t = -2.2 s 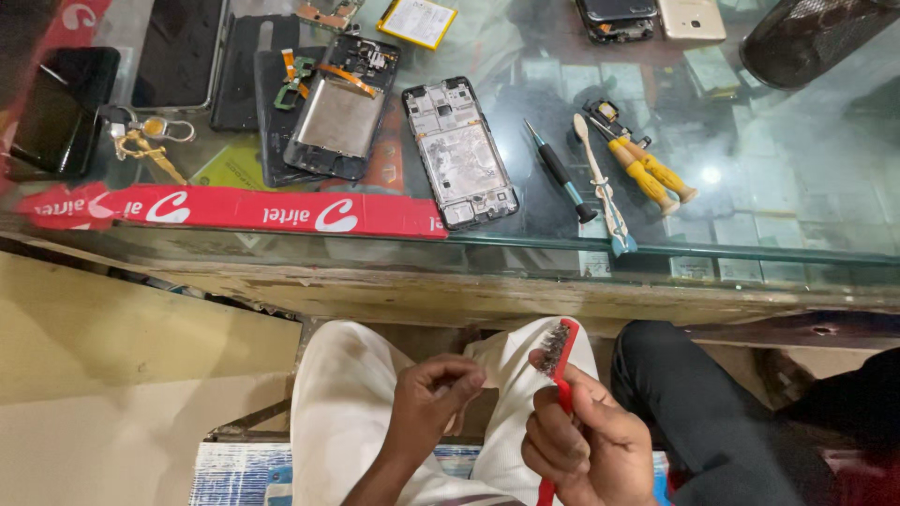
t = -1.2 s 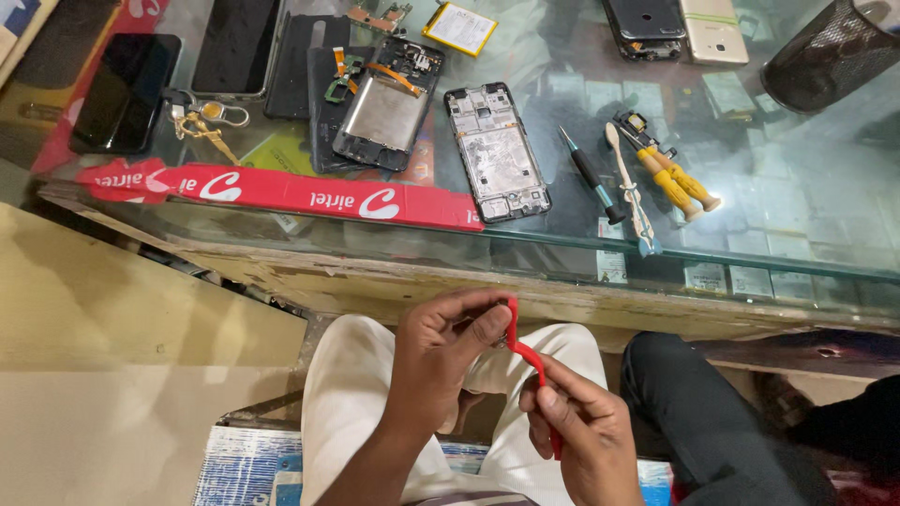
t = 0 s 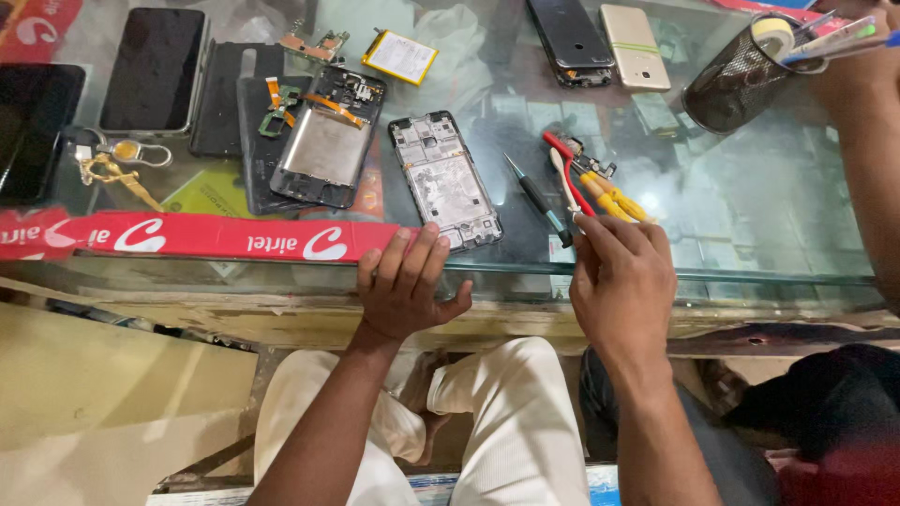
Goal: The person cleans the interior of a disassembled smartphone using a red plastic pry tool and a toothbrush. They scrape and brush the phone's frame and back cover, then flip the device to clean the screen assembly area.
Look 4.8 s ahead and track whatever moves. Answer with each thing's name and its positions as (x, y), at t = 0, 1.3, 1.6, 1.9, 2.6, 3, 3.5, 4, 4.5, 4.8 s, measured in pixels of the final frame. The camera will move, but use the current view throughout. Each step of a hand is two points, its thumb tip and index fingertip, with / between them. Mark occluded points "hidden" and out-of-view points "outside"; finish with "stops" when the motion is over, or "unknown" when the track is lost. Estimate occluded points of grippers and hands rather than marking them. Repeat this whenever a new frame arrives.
white toothbrush with blue bristles: (574, 207) (506, 215) (470, 213) (466, 210) (464, 227) (465, 211) (467, 205) (465, 144) (544, 295) (549, 292)
phone frame with silver inside and black reverse: (444, 181) (444, 181) (444, 181) (444, 181) (444, 181) (444, 181) (444, 181) (444, 181) (444, 181) (446, 221)
left hand: (465, 276)/(443, 238) (480, 276)/(462, 234) (483, 271)/(466, 232) (486, 272)/(466, 232) (483, 274)/(458, 229) (483, 274)/(459, 232) (480, 271)/(457, 230) (482, 273)/(459, 233) (470, 269)/(454, 255) (448, 316)/(448, 289)
right hand: (580, 241)/(580, 216) (544, 257)/(512, 209) (490, 234)/(469, 195) (491, 228)/(468, 196) (484, 247)/(459, 220) (490, 234)/(467, 197) (488, 217)/(467, 187) (475, 172)/(463, 137) (519, 295)/(517, 306) (486, 292)/(519, 301)

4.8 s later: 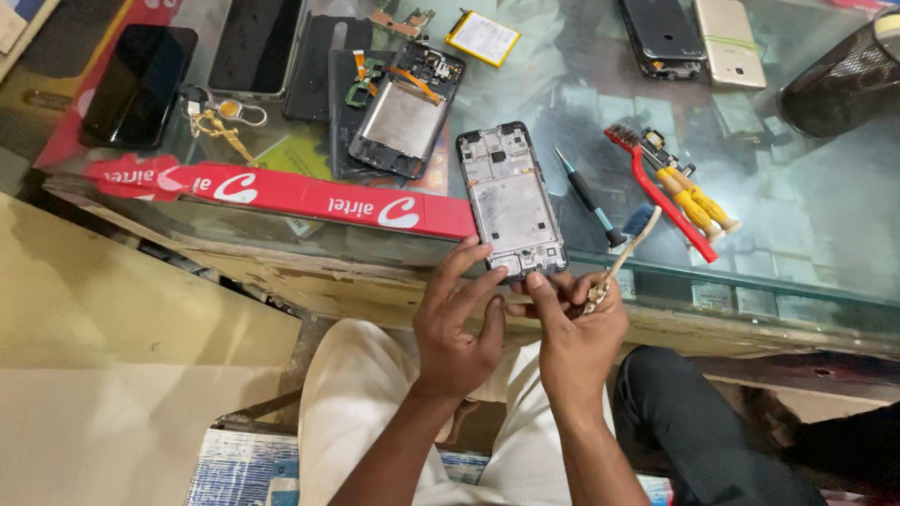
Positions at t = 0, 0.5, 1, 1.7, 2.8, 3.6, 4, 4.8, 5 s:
white toothbrush with blue bristles: (602, 287) (576, 301) (581, 237) (533, 196) (546, 200) (542, 238) (540, 230) (478, 266) (504, 347)
phone frame with silver inside and black reverse: (510, 202) (494, 209) (503, 212) (505, 229) (512, 233) (511, 230) (511, 225) (486, 210) (483, 216)
left hand: (496, 299)/(501, 272) (435, 159)/(531, 147) (445, 149)/(517, 103) (441, 145)/(535, 134) (451, 158)/(537, 148) (445, 154)/(534, 137) (453, 148)/(531, 125) (423, 141)/(490, 115) (418, 140)/(487, 112)
right hand: (537, 280)/(569, 293) (523, 310)/(553, 320) (573, 264)/(594, 215) (518, 239)/(531, 187) (537, 258)/(546, 208) (538, 285)/(543, 237) (531, 286)/(538, 239) (485, 315)/(489, 264) (503, 385)/(507, 338)

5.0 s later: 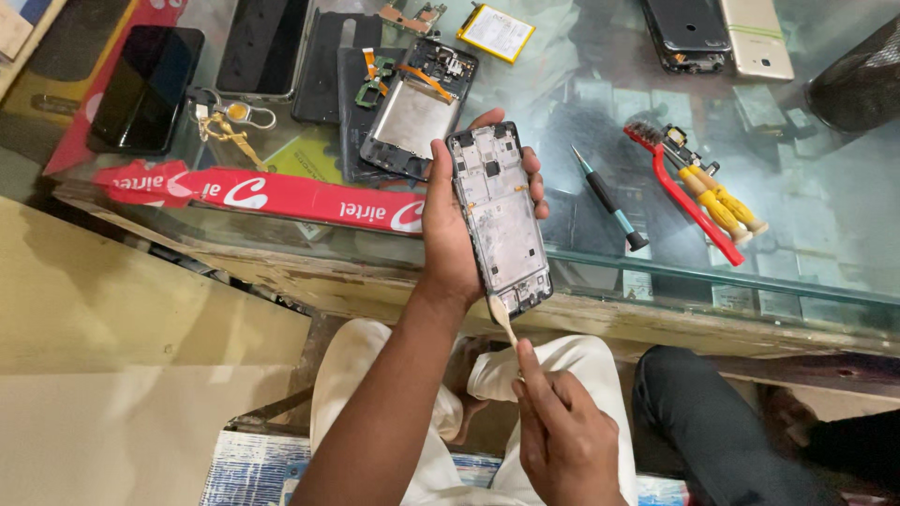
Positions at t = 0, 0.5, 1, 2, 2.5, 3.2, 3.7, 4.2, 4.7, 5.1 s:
white toothbrush with blue bristles: (517, 351) (526, 361) (536, 317) (577, 353) (532, 345) (546, 340) (532, 350) (521, 365) (529, 353) (559, 359)
right hand: (517, 389)/(521, 343) (532, 382)/(539, 340) (533, 355)/(546, 308) (571, 372)/(589, 334) (538, 375)/(546, 335) (535, 373)/(548, 337) (524, 372)/(540, 338) (516, 393)/(526, 352) (520, 374)/(540, 333) (555, 377)/(554, 331)

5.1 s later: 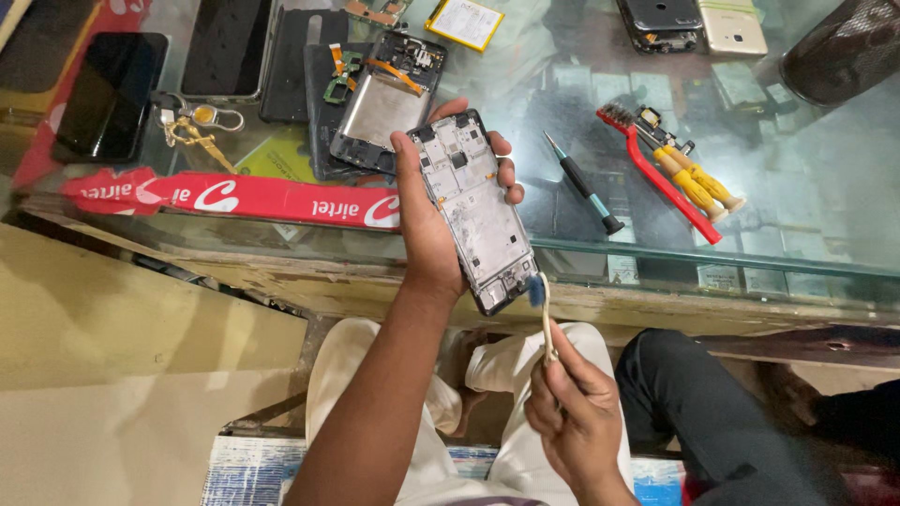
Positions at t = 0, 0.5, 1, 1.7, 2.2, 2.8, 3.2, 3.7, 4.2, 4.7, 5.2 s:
white toothbrush with blue bristles: (550, 347) (495, 371) (588, 298) (495, 301) (531, 175) (548, 303) (556, 299) (551, 290) (493, 189) (566, 157) (579, 250)
phone frame with silver inside and black reverse: (472, 212) (473, 213) (514, 202) (496, 217) (494, 217) (488, 190) (493, 188) (490, 185) (502, 196) (509, 197) (511, 209)
left hand: (390, 136)/(463, 103) (389, 137)/(463, 102) (445, 130)/(485, 92) (435, 136)/(511, 99) (420, 116)/(512, 93) (411, 88)/(498, 83) (416, 85)/(502, 74) (411, 88)/(496, 73) (436, 94)/(536, 74) (443, 92)/(546, 86) (475, 121)/(538, 98)
right hand: (546, 366)/(544, 320) (508, 384)/(516, 346) (545, 302)/(575, 282) (516, 324)/(518, 284) (514, 235)/(518, 182) (553, 342)/(559, 300) (551, 338)/(559, 298) (547, 334)/(557, 296) (512, 240)/(508, 187) (561, 198)/(573, 146) (573, 273)/(583, 234)

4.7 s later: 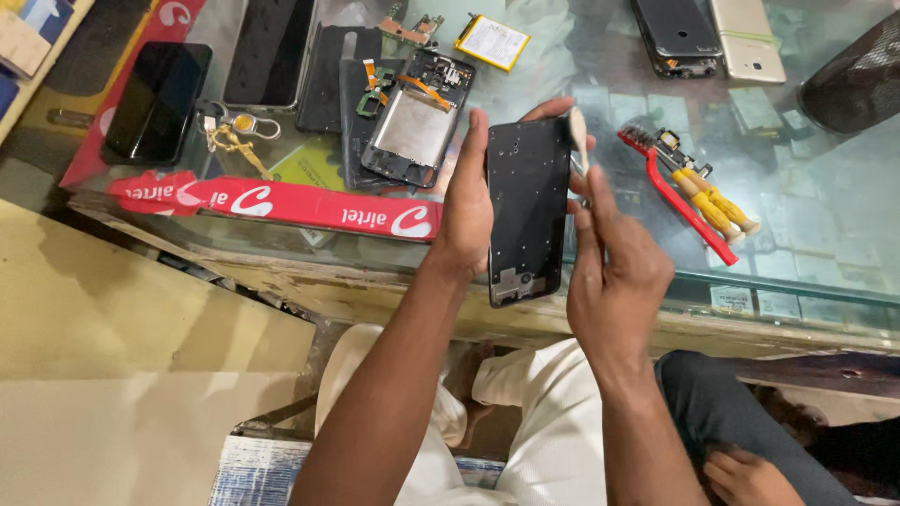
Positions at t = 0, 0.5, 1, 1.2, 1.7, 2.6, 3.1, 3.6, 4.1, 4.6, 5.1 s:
white toothbrush with blue bristles: (586, 174) (594, 266) (584, 288) stops
phone frame with silver inside and black reverse: (529, 211) (530, 223) (533, 229) (534, 235) (537, 244) stops
left hand: (469, 108)/(568, 106) (499, 137)/(561, 117) (522, 148)/(564, 127) (528, 154)/(556, 139) (541, 155)/(558, 153) (543, 157)/(559, 156) (534, 151)/(553, 152) (540, 158)/(558, 154) (504, 162)/(553, 151) stops
right hand: (580, 214)/(594, 164) (588, 288)/(599, 250) (574, 301)/(593, 263) (572, 300)/(595, 265) (573, 305)/(598, 268) (575, 307)/(592, 272) (572, 313)/(593, 268) (566, 312)/(589, 269) stops

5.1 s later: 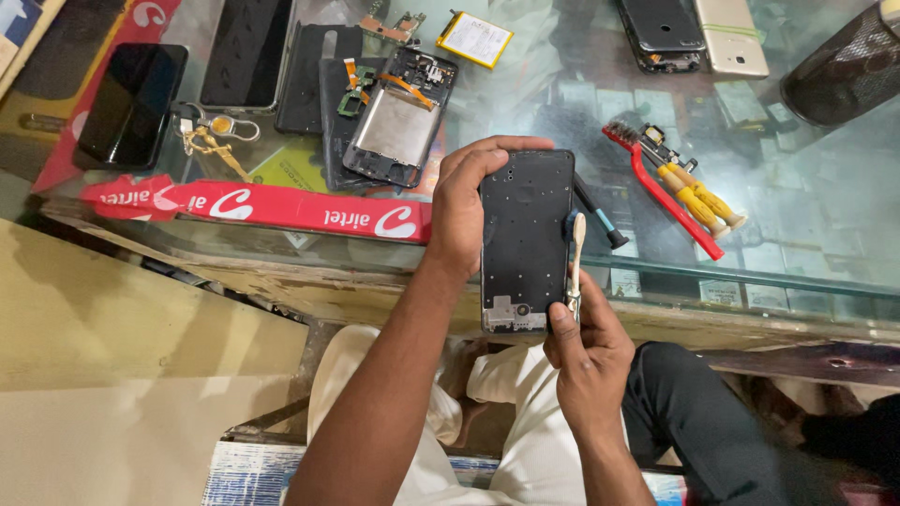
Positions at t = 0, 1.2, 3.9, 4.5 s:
white toothbrush with blue bristles: (574, 288) (544, 300) (591, 218) (563, 219)
phone frame with silver inside and black reverse: (526, 240) (511, 236) (540, 88) (540, 88)
left hand: (495, 159)/(544, 148) (449, 111)/(526, 130) outside (479, 351)/(473, 330)
right hand: (557, 308)/(572, 268) (536, 318)/(545, 281) (560, 210)/(556, 184) (553, 231)/(553, 197)

